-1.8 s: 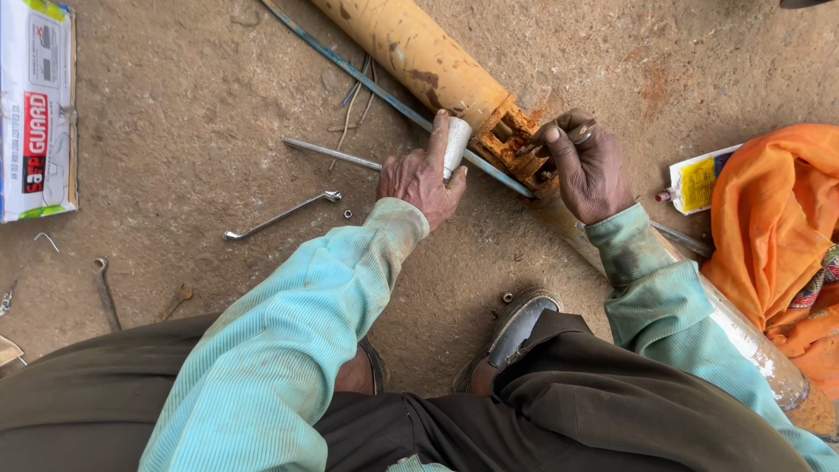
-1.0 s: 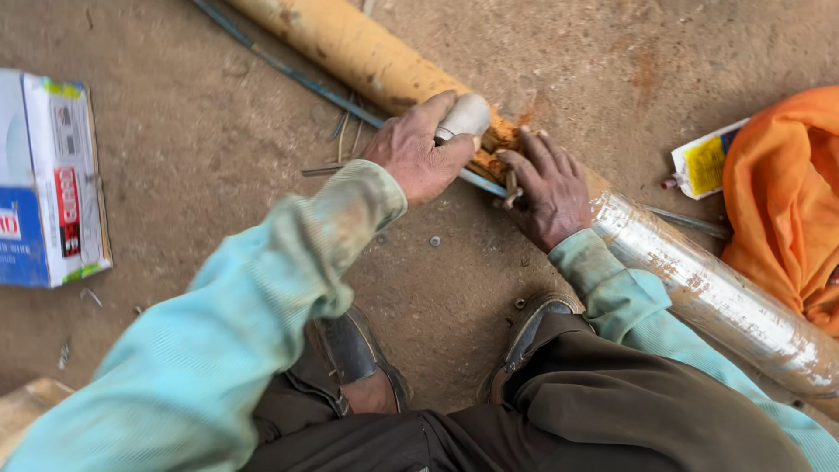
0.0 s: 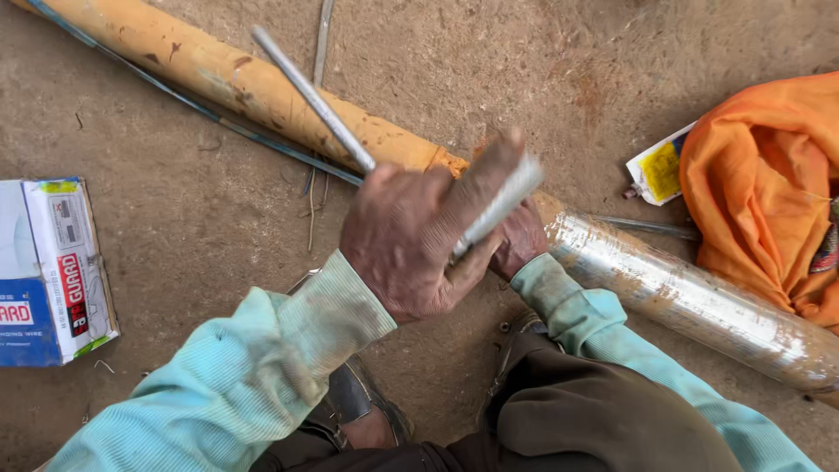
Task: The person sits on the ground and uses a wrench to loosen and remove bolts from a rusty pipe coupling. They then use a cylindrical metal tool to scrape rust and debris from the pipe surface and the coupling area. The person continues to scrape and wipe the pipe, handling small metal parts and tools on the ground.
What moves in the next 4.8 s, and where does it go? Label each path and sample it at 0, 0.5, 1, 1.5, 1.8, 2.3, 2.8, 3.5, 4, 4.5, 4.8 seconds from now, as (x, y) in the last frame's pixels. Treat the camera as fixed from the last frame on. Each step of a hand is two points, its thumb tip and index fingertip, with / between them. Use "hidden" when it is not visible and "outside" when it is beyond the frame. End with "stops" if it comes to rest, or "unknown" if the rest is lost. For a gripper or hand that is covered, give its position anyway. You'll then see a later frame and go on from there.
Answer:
long rusty pump pipe with coupling: (465, 181) (465, 181) (465, 181) (481, 161) (491, 178) (498, 167) (513, 129) (494, 127) (502, 135) stops
cylindrical socket wrench with rod handle: (505, 197) (461, 256) (437, 224) (409, 233) (418, 216) (416, 198) (399, 278) (371, 288) (395, 313) (432, 320) (438, 320)
small open-end spanner: hidden hidden (471, 220) (465, 220) (581, 189) (593, 162) (622, 107) (635, 78) (621, 64) (570, 96) (570, 109)
left hand: (482, 253)/(491, 172) (469, 276)/(489, 203) (438, 253)/(432, 193) (412, 253)/(404, 213) (419, 236)/(410, 192) (420, 218)/(408, 173) (408, 298)/(396, 240) (379, 311)/(369, 250) (396, 346)/(388, 283) (431, 352)/(421, 289) (444, 349)/(434, 284)
right hand: (466, 226)/(455, 194) (476, 228)/(460, 197) (479, 224)/(461, 182) (477, 192)/(469, 182) (567, 182)/(555, 181) (586, 164)/(594, 179) (617, 113)/(614, 124) (616, 69)/(593, 82) (596, 65)/(587, 99) (570, 83)/(555, 103) (563, 99)/(557, 117)

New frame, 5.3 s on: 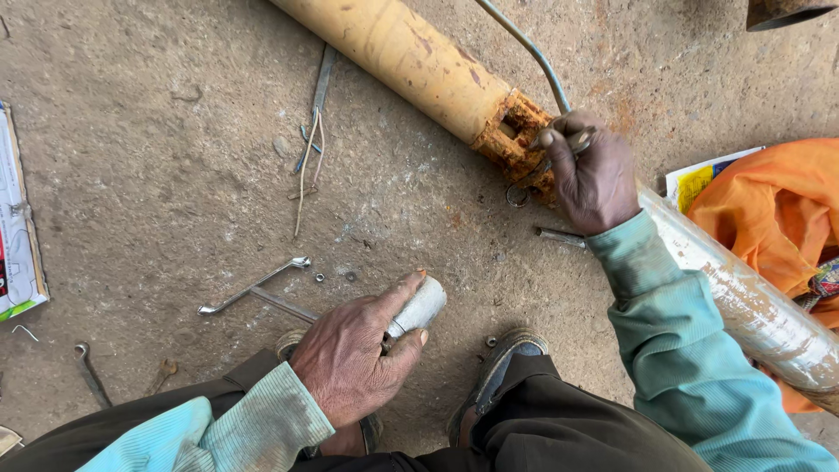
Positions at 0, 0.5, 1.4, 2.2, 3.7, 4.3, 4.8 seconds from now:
long rusty pump pipe with coupling: (531, 147) (507, 144) (492, 155) (509, 142) (509, 142) (524, 132) (554, 103)
cylindrical socket wrench with rod handle: (417, 307) (390, 245) (591, 53) (486, 172) (370, 221) (397, 211) (401, 221)
small open-end spanner: (564, 148) (516, 166) (440, 184) hidden (465, 169) (636, 157) (662, 57)
left hand: (419, 336)/(413, 272) (412, 262)/(390, 189) (552, 132)/(579, 73) (483, 169)/(528, 106) (367, 244)/(366, 200) (392, 238)/(390, 191) (393, 246)/(393, 200)
right hand: (546, 132)/(552, 144) (468, 189)/(491, 136) (435, 186)/(439, 151) (449, 147)/(448, 107) (456, 148)/(465, 115) (625, 138)/(613, 131) (647, 60)/(634, 75)

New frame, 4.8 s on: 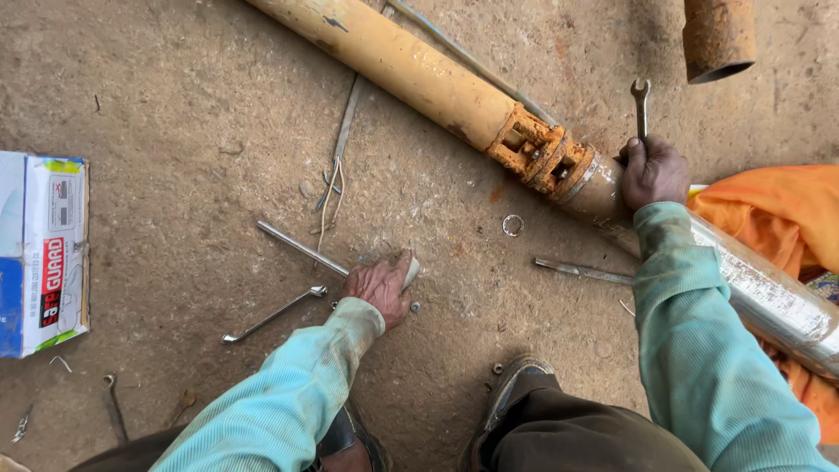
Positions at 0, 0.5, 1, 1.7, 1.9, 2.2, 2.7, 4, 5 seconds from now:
long rusty pump pipe with coupling: (545, 155) (548, 155) (546, 152) (546, 152) (546, 152) (546, 152) (549, 153) (512, 157) (525, 147)
cylindrical socket wrench with rod handle: (410, 270) (408, 271) (402, 273) (409, 270) (411, 271) (415, 272) (416, 273) (394, 218) (537, 69)
small open-end spanner: (641, 115) (670, 111) (714, 71) (590, 117) (583, 124) (587, 137) (574, 148) (489, 176) (457, 173)
left hand: (404, 295)/(403, 250) (403, 291)/(398, 268) (398, 291)/(393, 263) (406, 289)/(399, 267) (408, 290)/(402, 268) (409, 294)/(403, 274) (410, 296)/(405, 277) (391, 240)/(386, 216) (481, 119)/(490, 46)
right hand: (628, 118)/(618, 131) (652, 100)/(642, 86) (708, 57)/(673, 85) (611, 53)/(587, 82) (591, 68)/(579, 89) (590, 96)/(581, 106) (572, 125)/(570, 135) (457, 189)/(476, 143) (446, 194)/(460, 143)

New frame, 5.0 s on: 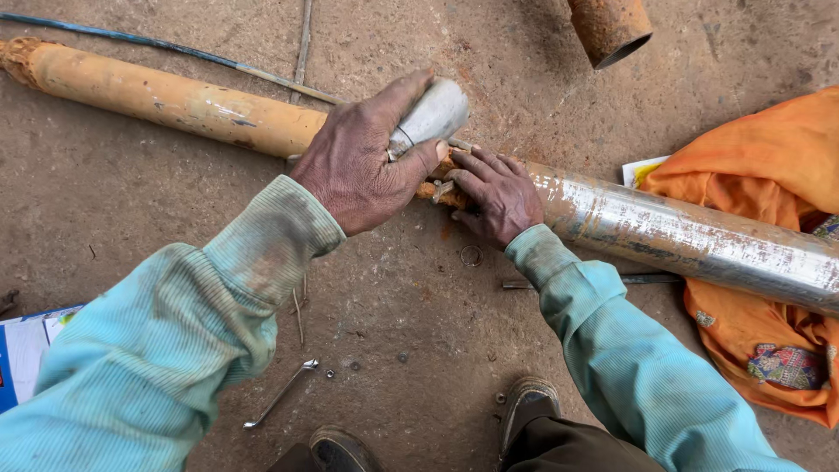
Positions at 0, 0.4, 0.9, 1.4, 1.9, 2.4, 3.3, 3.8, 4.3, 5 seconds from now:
cylindrical socket wrench with rod handle: (430, 115) (417, 156) (465, 82) (435, 214) (380, 321) (262, 376) (223, 461) stops
small open-end spanner: (443, 190) (465, 193) (457, 207) (461, 213) (498, 169) (614, 41) (604, 223) (634, 262) (616, 289) (589, 327)
small steel nut: (402, 358) (402, 358) (402, 358) (402, 358) (402, 358) (402, 358) (402, 358) (402, 358) (402, 358) (428, 337)
left hand: (434, 145)/(423, 72) (429, 179)/(413, 123) (469, 151)/(467, 101) (440, 234)/(433, 199) (412, 330)/(400, 281) (323, 352)/(301, 314) (355, 361)/(347, 347) (411, 314)/(415, 301) (419, 325)/(418, 315) (454, 323)/(451, 315)
right hand: (439, 213)/(436, 161) (436, 179)/(445, 163) (435, 192)/(435, 168) (435, 193)/(440, 167) (467, 160)/(473, 155) (567, 44)/(567, 81) (616, 239)/(611, 235) (621, 283)/(643, 284) (613, 320)/(620, 299) (589, 357)/(587, 333)

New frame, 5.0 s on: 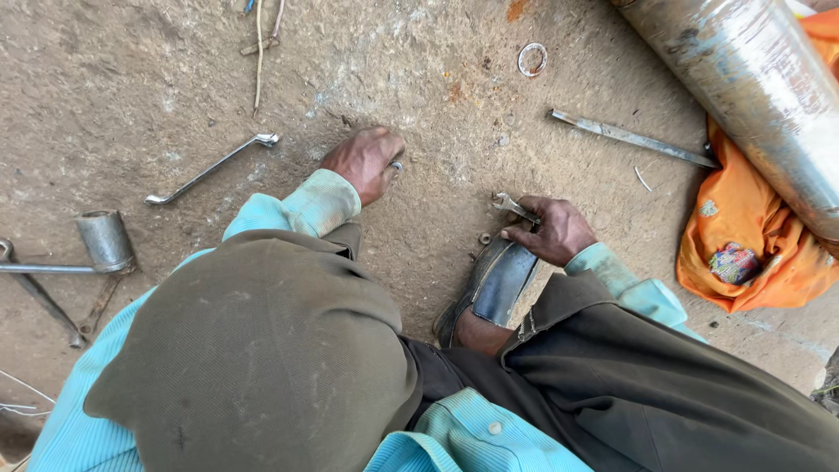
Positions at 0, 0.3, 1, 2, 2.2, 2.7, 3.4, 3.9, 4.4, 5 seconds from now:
long rusty pump pipe with coupling: (655, 7) (655, 7) (655, 7) (655, 7) (655, 7) (655, 7) (655, 7) (655, 7) (655, 7) outside
small open-end spanner: (515, 208) (476, 225) (475, 132) outside outside outside outside (285, 21) (276, 32) outside
small steel nut: hidden hidden hidden hidden hidden hidden (387, 96) (330, 190) stops
small steel nut: (396, 165) (370, 175) (309, 198) hidden hidden hidden (409, 79) (361, 156) stops
left hand: (389, 171)/(389, 162) (374, 185)/(374, 177) (329, 176)/(332, 173) (408, 25)/(417, 3) outside outside (230, 16)/outside (275, 57)/(280, 30) (259, 50)/(264, 80) outside
right hand: (506, 234)/(510, 214) (481, 243)/(477, 217) (476, 146)/(472, 156) outside outside outside outside/(417, 5) (407, 35)/(408, 66) (684, 3)/outside (528, 82)/outside

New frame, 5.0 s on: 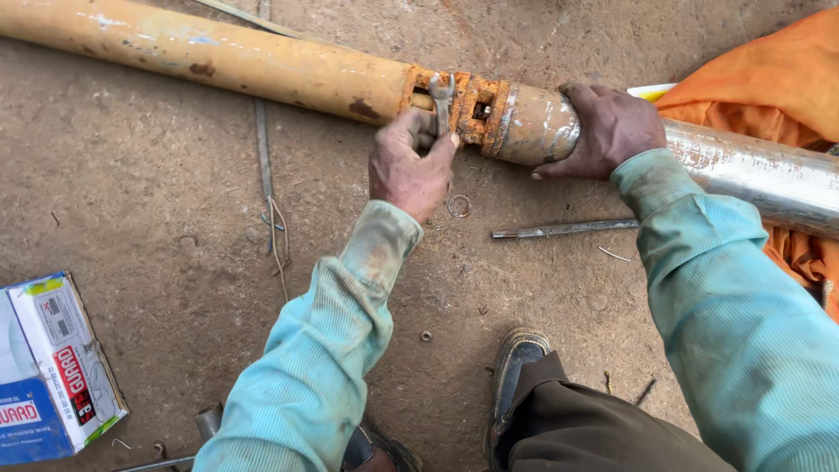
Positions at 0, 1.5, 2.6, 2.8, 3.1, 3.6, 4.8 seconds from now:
long rusty pump pipe with coupling: (461, 105) (457, 127) (447, 161) (441, 162) (439, 172) (437, 194) (428, 227)
small open-end spanner: (443, 111) (477, 163) (466, 180) (468, 173) (462, 197) (450, 239) (441, 253)
left hand: (451, 137)/(445, 135) (481, 214)/(469, 213) (464, 214)/(456, 225) (471, 215)/(460, 209) (453, 232)/(450, 239) (446, 258)/(440, 272) (433, 287)/(430, 294)
right hand: (530, 179)/(564, 85) (533, 199)/(563, 112) (512, 217)/(534, 129) (507, 222)/(531, 133) (503, 231)/(525, 144) (495, 239)/(512, 161) (490, 267)/(498, 189)

